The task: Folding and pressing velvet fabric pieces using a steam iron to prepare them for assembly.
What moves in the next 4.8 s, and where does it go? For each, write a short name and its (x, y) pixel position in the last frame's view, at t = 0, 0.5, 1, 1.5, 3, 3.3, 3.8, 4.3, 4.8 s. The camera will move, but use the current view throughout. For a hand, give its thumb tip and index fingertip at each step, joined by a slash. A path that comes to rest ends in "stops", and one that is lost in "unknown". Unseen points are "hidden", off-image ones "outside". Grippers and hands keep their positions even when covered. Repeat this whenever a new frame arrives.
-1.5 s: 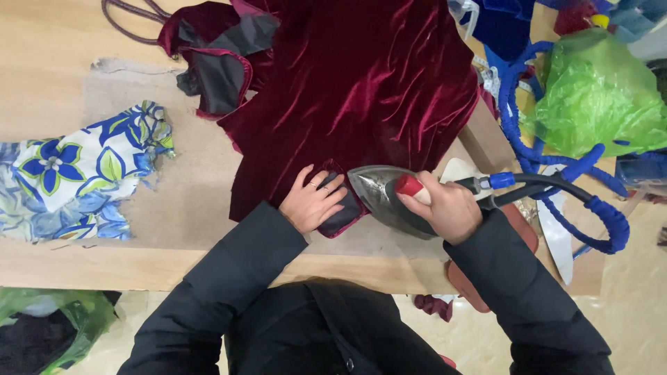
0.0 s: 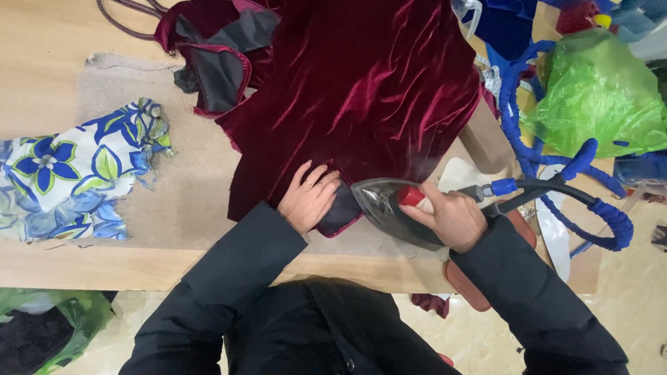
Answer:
steam iron with red handle: (409, 209) (392, 193) (401, 203) (407, 209) (513, 271) stops
small burgundy velvet pocket piece with dark lining: (335, 207) (334, 206) (333, 206) (334, 205) (335, 206) (335, 210) (349, 163) (339, 170) (337, 170)
left hand: (338, 194)/(341, 179) (333, 188)/(336, 175) (332, 186)/(335, 174) (332, 189)/(337, 175) (333, 176)/(338, 164) (328, 186)/(330, 183) (328, 194)/(331, 193) (318, 221)/(323, 202) (317, 219)/(318, 203)
right hand: (405, 210)/(423, 195) (387, 191)/(407, 178) (399, 203)/(420, 191) (404, 210)/(424, 194) (356, 199)/(365, 177) (357, 202)/(358, 196) (378, 184)/(374, 181) (342, 230)/(343, 192) (375, 206)/(384, 178)

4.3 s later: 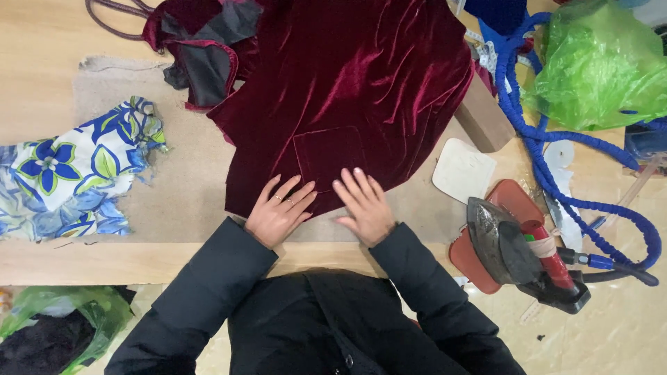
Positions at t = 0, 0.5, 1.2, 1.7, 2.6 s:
small burgundy velvet pocket piece with dark lining: (330, 159) (330, 160) (332, 170) (333, 168) (318, 168)
left hand: (314, 211)/(317, 192) (313, 209)/(313, 194) (297, 186)/(292, 181) (318, 188)/(313, 181) (308, 184)/(295, 184)
right hand: (338, 219)/(337, 181) (371, 194)/(378, 165) (367, 188)/(371, 196) (341, 160)/(344, 150) (347, 182)/(351, 175)

